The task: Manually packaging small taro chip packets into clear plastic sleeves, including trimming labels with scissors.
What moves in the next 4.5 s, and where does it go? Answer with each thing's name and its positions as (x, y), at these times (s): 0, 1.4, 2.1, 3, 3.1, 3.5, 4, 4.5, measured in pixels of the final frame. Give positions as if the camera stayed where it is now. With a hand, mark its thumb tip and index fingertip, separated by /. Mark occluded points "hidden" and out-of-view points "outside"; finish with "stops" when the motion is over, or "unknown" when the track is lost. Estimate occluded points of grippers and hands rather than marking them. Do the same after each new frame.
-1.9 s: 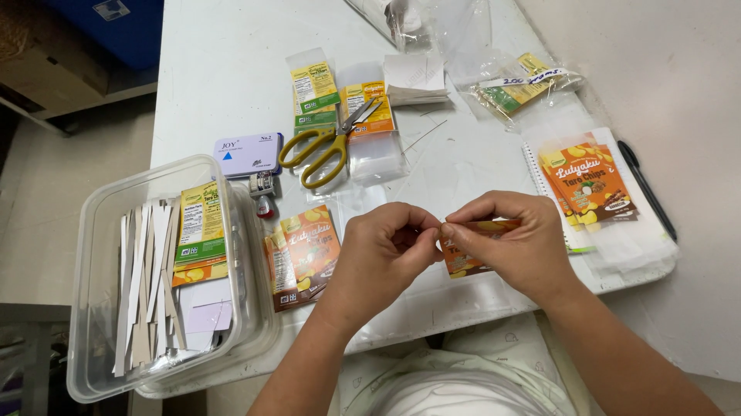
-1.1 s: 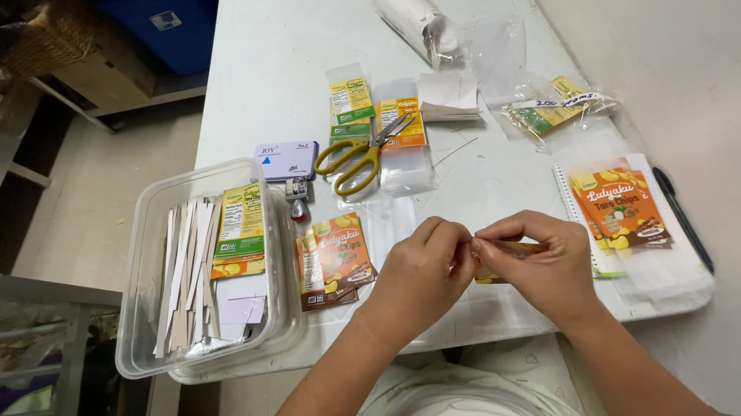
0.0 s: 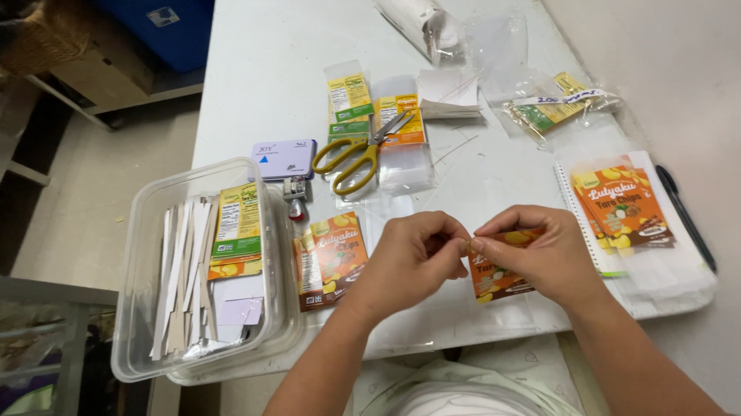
orange taro chips label: (501, 268) (501, 266) (447, 216) (461, 203) (484, 208) (494, 209) (484, 228) (482, 229)
white label backing paper: hidden hidden (444, 207) (470, 203) (488, 205) (494, 208) hidden hidden
left hand: (464, 247)/(470, 251) (459, 248)/(459, 255) (470, 241)/(477, 245) (463, 221)/(464, 228) (448, 212)/(452, 219) (454, 221)/(463, 204) (446, 233)/(464, 215) (468, 225)/(458, 221)
right hand: (476, 250)/(478, 238) (470, 252)/(471, 241) (476, 227)/(482, 211) (497, 227)/(493, 217) (509, 228)/(504, 212) (507, 230)/(500, 210) (493, 232)/(516, 188) (481, 221)/(490, 218)

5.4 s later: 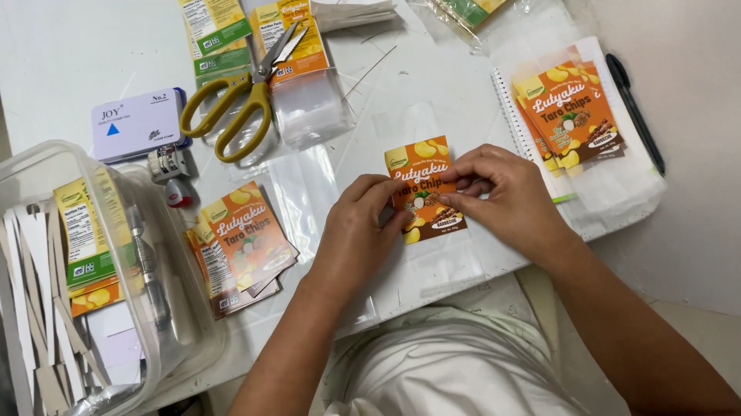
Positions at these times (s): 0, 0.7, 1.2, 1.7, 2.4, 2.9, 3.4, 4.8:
orange taro chips label: (425, 190) (424, 190) (426, 191) (427, 191) (425, 193) (426, 196) (427, 170) (424, 197)
white label backing paper: hidden hidden hidden hidden hidden hidden (428, 183) outside
left hand: (403, 212)/(401, 183) (405, 212)/(402, 183) (405, 213)/(397, 173) (406, 211)/(398, 172) (406, 214)/(402, 176) (408, 252)/(408, 240) (402, 198)/(401, 197) (315, 69)/(322, 31)
right hand: (444, 201)/(445, 178) (444, 200)/(445, 179) (445, 199)/(442, 168) (446, 198)/(443, 169) (442, 194)/(438, 170) (408, 162)/(409, 159) (405, 174)/(407, 163) (412, 197)/(408, 127)

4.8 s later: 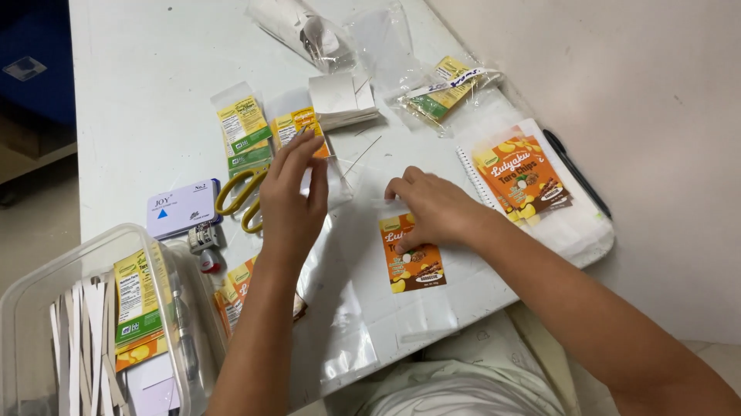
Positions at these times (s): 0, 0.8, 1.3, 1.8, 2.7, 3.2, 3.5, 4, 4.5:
orange taro chips label: (412, 251) (521, 178) (532, 174) stops
orange taro chips label: (249, 287) (261, 298) (267, 303) (254, 312) (261, 307) (391, 281) (404, 266) (426, 279) (432, 286)
clear plastic sleeve: (415, 263) (525, 189) (492, 210) hidden hidden hidden hidden hidden hidden
clear plastic sleeve: (336, 295) (336, 295) (329, 298) (341, 310) (411, 320) hidden hidden hidden hidden
left hand: (318, 162)/(321, 139) (280, 326)/(250, 297) (285, 339)/(267, 314) (278, 341)/(266, 324) (273, 354)/(276, 343) (377, 356)/(389, 339) (339, 281)/(340, 262) (394, 262)/(391, 259) (393, 269)/(398, 265)
right hand: (400, 250)/(393, 196) (530, 163)/(507, 138) (343, 357)/(330, 325) (341, 374)/(321, 351) (439, 371)/(423, 313) (393, 272)/(374, 264) (403, 256)/(388, 257) (402, 250)/(401, 244) (400, 267)/(402, 251)

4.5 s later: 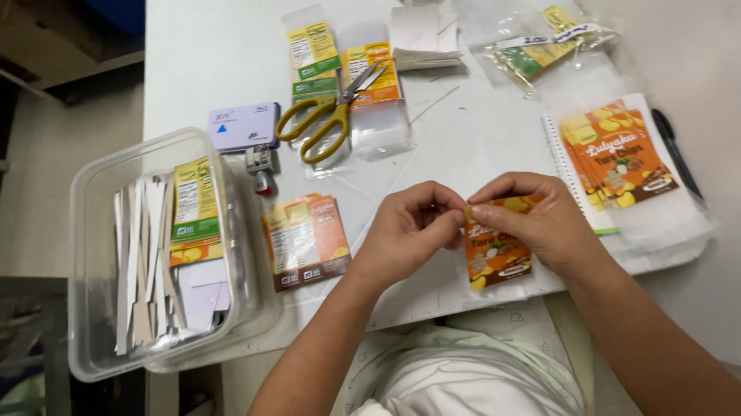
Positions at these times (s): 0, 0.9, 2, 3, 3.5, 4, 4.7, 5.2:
orange taro chips label: (498, 243) (498, 241) (507, 242) (512, 247) (512, 244) (466, 182) (500, 170) (513, 173)
white label backing paper: hidden hidden hidden hidden hidden (459, 171) (502, 169) (513, 172)
left hand: (462, 215)/(468, 212) (458, 217)/(462, 222) (461, 227)/(461, 227) (466, 237)/(472, 239) (469, 230)/(469, 235) (490, 215)/(496, 213) (455, 181)/(461, 190) (468, 184)/(484, 166)
right hand: (466, 217)/(470, 202) (468, 216)/(470, 211) (477, 231)/(471, 221) (480, 239)/(476, 231) (483, 235)/(478, 226) (494, 204)/(499, 175) (530, 195)/(523, 181) (525, 203)/(503, 167)

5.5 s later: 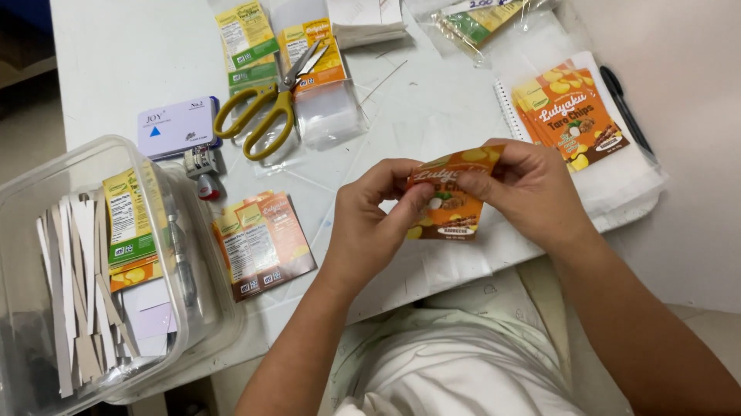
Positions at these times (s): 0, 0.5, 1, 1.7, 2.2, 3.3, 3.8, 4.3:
orange taro chips label: (449, 195) (437, 186) (436, 188) (439, 189) (441, 191) (443, 191) (442, 193) (443, 187)
left hand: (430, 188)/(430, 169) (411, 195)/(398, 175) (414, 207)/(417, 187) (418, 213)/(421, 189) (419, 211)/(419, 179) (420, 212)/(419, 179) (417, 214)/(416, 189) (401, 233)/(413, 236)
right hand: (451, 181)/(456, 171) (453, 180)/(457, 153) (454, 199)/(458, 172) (457, 201)/(461, 176) (461, 202)/(458, 174) (460, 199)/(456, 172) (444, 168)/(448, 162) (421, 175)/(428, 165)

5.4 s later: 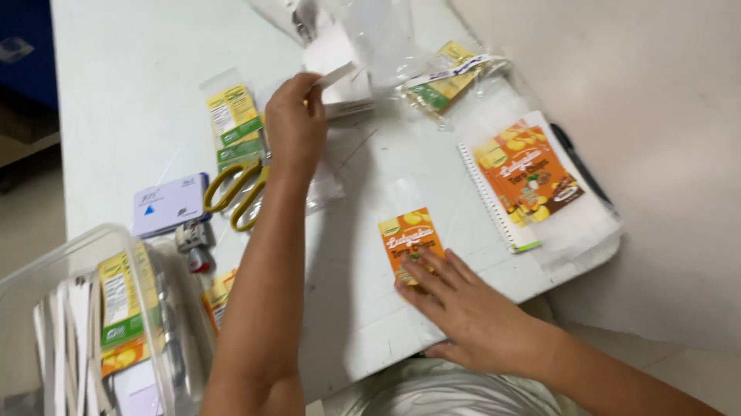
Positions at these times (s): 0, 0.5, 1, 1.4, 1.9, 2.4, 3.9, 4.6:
orange taro chips label: (413, 246) (523, 148) (532, 172) hidden hidden hidden hidden hidden
clear plastic sleeve: (415, 248) (526, 156) (535, 178) hidden hidden hidden hidden hidden
stack of labeled plastic sleeves: (530, 178) (530, 178) (531, 178) (561, 177) (345, 257) (247, 363) (330, 278) (330, 298)
left hand: (314, 91)/(325, 83) (370, 177)/(375, 155) (400, 220)/(408, 207) (466, 256)/(474, 232) (380, 285)/(359, 231) (349, 373)/(251, 285) (327, 328)/(237, 288) (283, 349)/(254, 310)
right hand: (428, 355)/(397, 286) (570, 223)/(528, 221) (559, 248)/(539, 216) (616, 221)/(619, 194) (405, 369)/(401, 328) (425, 355)/(402, 283) (324, 334)/(317, 314) (316, 304)/(317, 266)

